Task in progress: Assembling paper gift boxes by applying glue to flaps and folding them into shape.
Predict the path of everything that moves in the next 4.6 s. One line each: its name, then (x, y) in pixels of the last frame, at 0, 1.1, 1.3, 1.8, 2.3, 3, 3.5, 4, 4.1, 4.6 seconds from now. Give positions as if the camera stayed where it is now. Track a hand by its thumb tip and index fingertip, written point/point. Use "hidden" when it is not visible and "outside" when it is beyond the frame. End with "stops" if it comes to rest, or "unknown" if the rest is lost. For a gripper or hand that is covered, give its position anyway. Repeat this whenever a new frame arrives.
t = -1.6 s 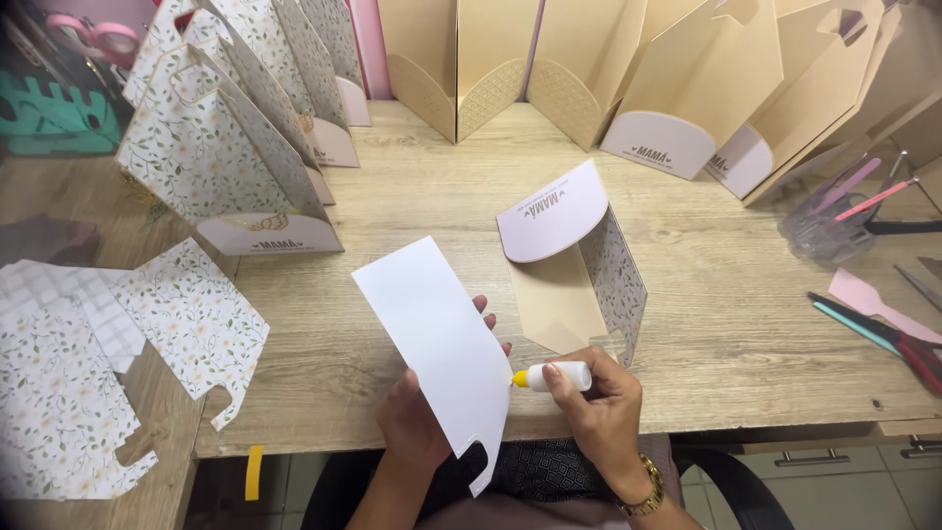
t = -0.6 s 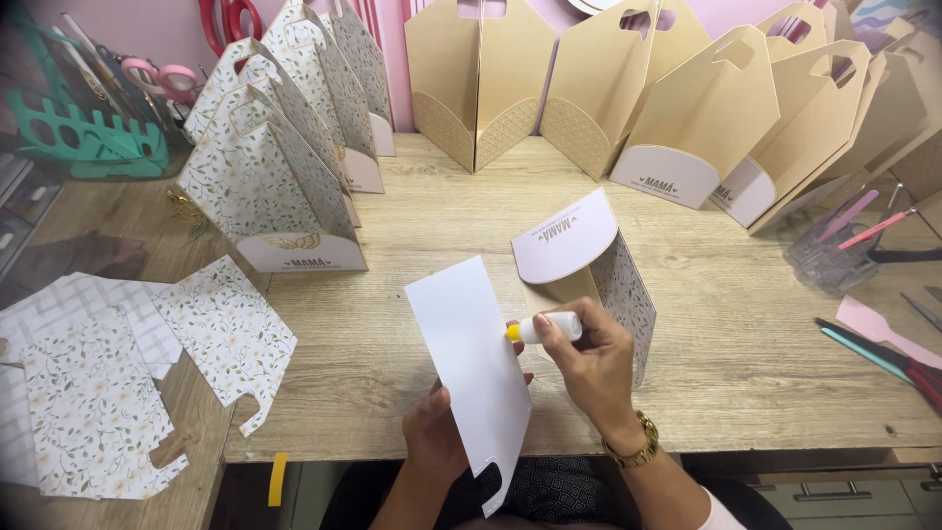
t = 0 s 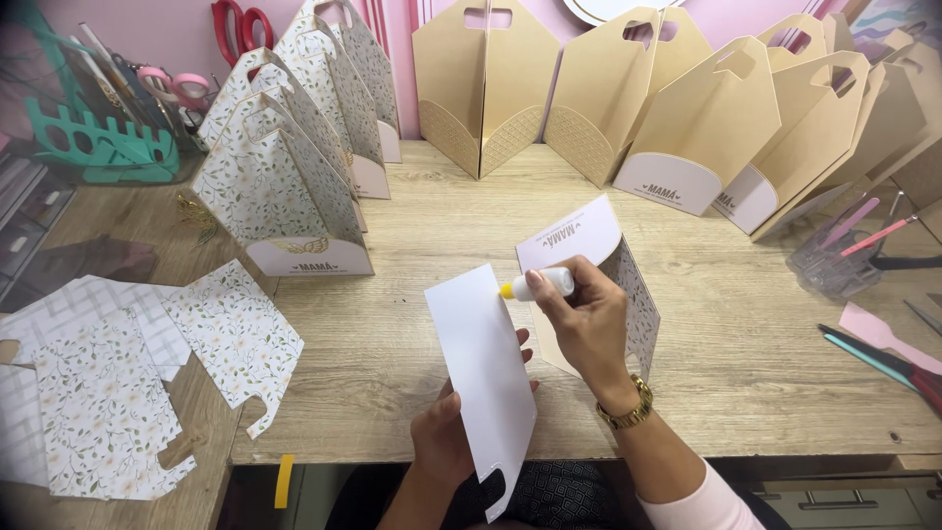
floral paper panel with white back: (486, 380) (491, 389) (492, 393) (489, 385) (481, 362) (469, 367) (461, 370) (479, 361) (483, 359) (534, 385)
white glue bottle with yellow tip: (540, 286) (491, 272) (478, 279) (490, 316) (506, 372) (520, 439) (701, 369) (869, 231) (864, 232) (852, 259)
left hand: (459, 397)/(504, 331) (467, 399)/(505, 347) (467, 398)/(500, 353) (467, 396)/(495, 359) (461, 393)/(495, 355) (448, 387)/(492, 335) (496, 408)/(548, 357) unknown
right hand: (529, 276)/(541, 293) (478, 265)/(490, 281) (464, 272)/(481, 287) (476, 313)/(487, 322) (493, 370)/(503, 376) (506, 436)/(512, 440) (697, 366)/(725, 359) (847, 223)/(875, 230) (842, 227)/(872, 229) (593, 479)/(605, 446)

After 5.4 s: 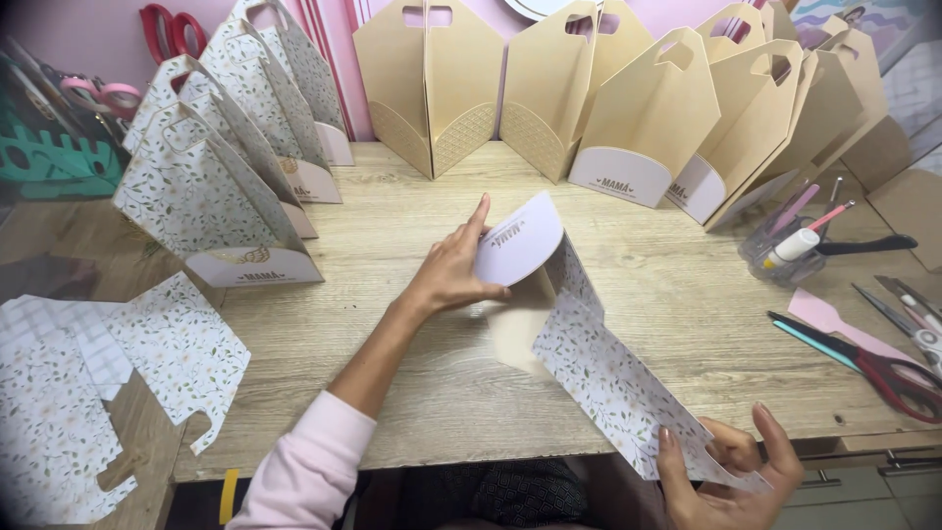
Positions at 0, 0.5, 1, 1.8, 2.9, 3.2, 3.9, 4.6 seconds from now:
floral paper panel with white back: (621, 395) (582, 347) (569, 333) (564, 336) stops
left hand: (514, 298)/(484, 196) (515, 324)/(463, 237) (525, 328)/(470, 246) (526, 328)/(472, 249) (519, 329)/(476, 251) (518, 327)/(478, 251) (542, 371)/(546, 342) (544, 383)/(550, 349)
right hand: (661, 429)/(763, 414) (618, 376)/(678, 346) (579, 347)/(631, 319) (579, 348)/(623, 326) (572, 349)/(618, 323) (570, 351)/(617, 324) (608, 356)/(654, 328) (611, 394)/(602, 365)

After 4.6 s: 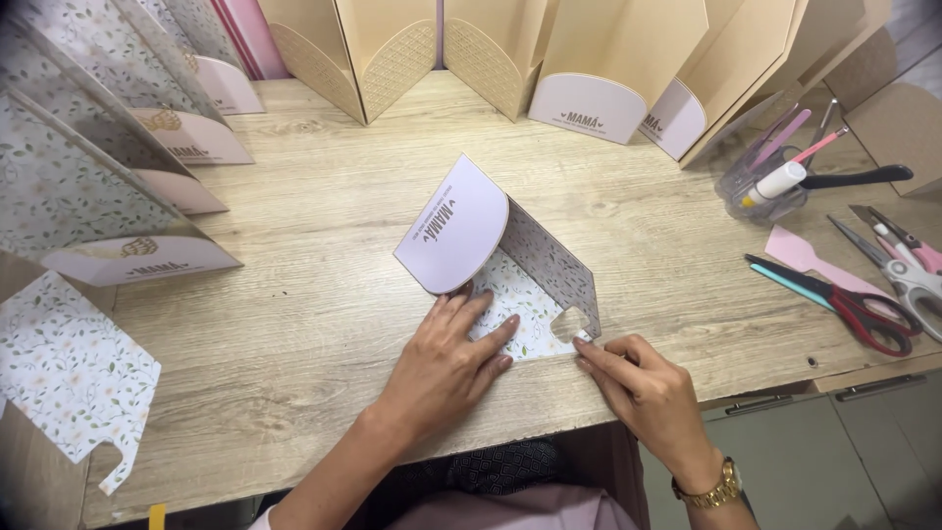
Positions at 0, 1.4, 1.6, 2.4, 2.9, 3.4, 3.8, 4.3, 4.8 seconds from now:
floral paper panel with white back: (523, 306) (522, 302) (521, 302) (506, 291) (501, 302) (495, 299) (479, 286) (480, 282) (474, 275)
MAMÁ gift box with floral lining: (500, 255) (499, 251) (497, 250) (502, 247) (494, 254) (492, 249) (482, 246) (486, 248) (499, 245)
left hand: (510, 361)/(515, 320) (515, 359)/(517, 316) (513, 359)/(515, 317) (568, 390)/(563, 338) (574, 397)/(573, 341) (558, 403)/(561, 348) (542, 367)/(542, 316) (524, 358)/(537, 318) (531, 330)/(527, 283)
right hand: (585, 367)/(575, 338) (581, 355)/(569, 338) (576, 379)/(570, 361) (487, 454)/(489, 422) (583, 522)/(570, 513) (577, 399)/(576, 337) (534, 407)/(540, 350) (533, 378)/(546, 317) (523, 380)/(529, 321)

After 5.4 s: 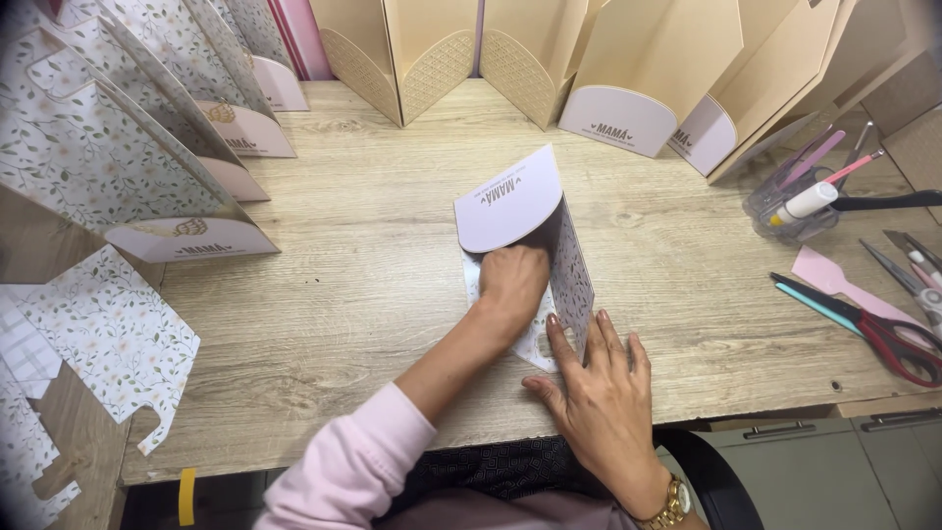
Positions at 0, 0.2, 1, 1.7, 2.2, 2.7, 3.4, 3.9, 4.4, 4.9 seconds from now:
floral paper panel with white back: (527, 327) (530, 338) (510, 285) (492, 272) (468, 277) (467, 273) (467, 273) (467, 272) (472, 281) (513, 286)
MAMÁ gift box with floral lining: (527, 240) (527, 240) (512, 248) (512, 238) (512, 232) (511, 231) (512, 229) (511, 229) (511, 233) (515, 237)
left hand: (525, 267)/(529, 278) (533, 265)/(538, 268) (520, 371)/(531, 303) (523, 397)/(504, 328) (550, 404)/(518, 329) (542, 394)/(517, 337) (542, 388)/(519, 335) (541, 388)/(521, 332) (543, 385)/(519, 345) (544, 393)/(524, 329)
right hand: (527, 382)/(552, 320) (524, 382)/(553, 319) (525, 384)/(552, 319) (479, 324)/(480, 285) (426, 294)/(460, 278) (418, 288)/(480, 297) (420, 283)/(474, 284) (427, 284)/(472, 278) (448, 306)/(470, 283) (514, 416)/(526, 335)

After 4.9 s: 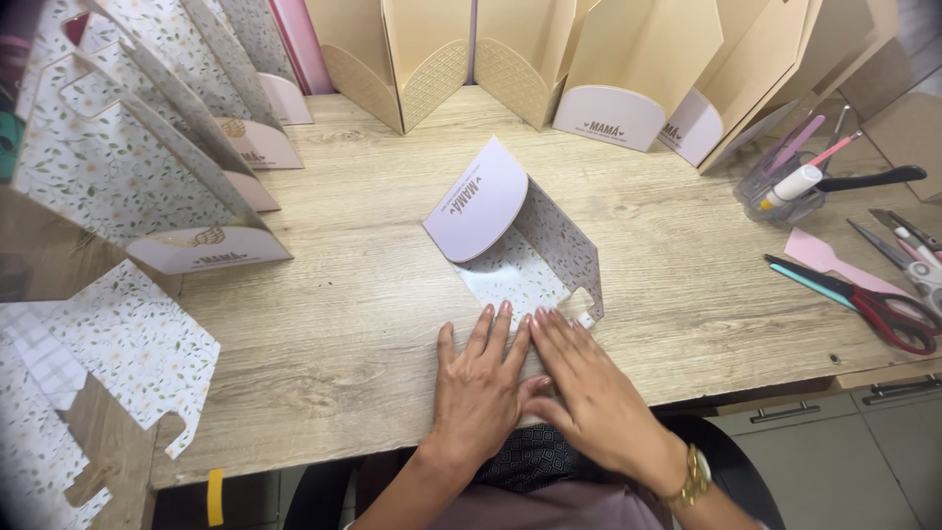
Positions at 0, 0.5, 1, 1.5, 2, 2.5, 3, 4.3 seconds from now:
floral paper panel with white back: (515, 280) (516, 283) (524, 286) (505, 213) (322, 111) (322, 111) (322, 111) outside
MAMÁ gift box with floral lining: (515, 233) (515, 232) (521, 238) (491, 175) (344, 128) (344, 128) (344, 128) (326, 14)
kraft gift box with embossed pockets: (395, 60) (395, 60) (395, 60) (395, 60) outside outside (456, 9) (491, 44)
left hand: (551, 377)/(528, 317) (547, 379)/(531, 321) (532, 387)/(526, 325) (462, 308)/(457, 272) (409, 236)/(373, 182) (405, 234)/(381, 182) (410, 237)/(389, 182) (437, 243)/(420, 232)
right hand: (523, 399)/(531, 322) (548, 406)/(576, 326) (579, 362)/(603, 330) (566, 150)/(564, 135) outside (336, 19)/(378, 19) (375, 35)/(407, 67) outside

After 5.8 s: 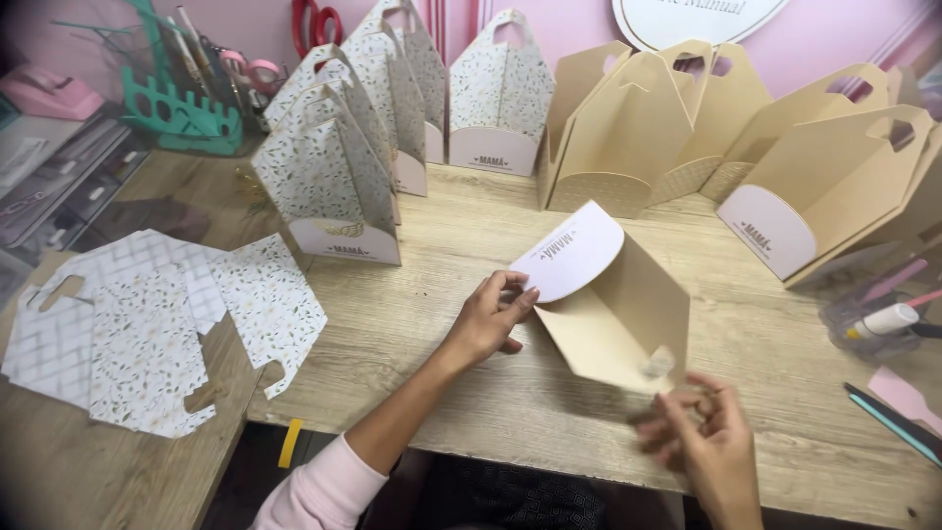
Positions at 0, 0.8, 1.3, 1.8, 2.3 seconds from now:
kraft gift box with MAMÁ label: (606, 297) (614, 333) (601, 328) (625, 335) (601, 330)
floral paper panel with white back: (271, 305) (271, 305) (260, 297) (224, 303) (477, 303)
left hand: (537, 290)/(528, 278) (308, 353)/(285, 320) (296, 348)/(294, 316) (190, 350)/(167, 345) (460, 392)/(413, 375)
right hand: (668, 402)/(679, 378) (642, 404)/(654, 392) (630, 401)/(648, 381) (640, 410)/(703, 358) (627, 393)/(618, 367)

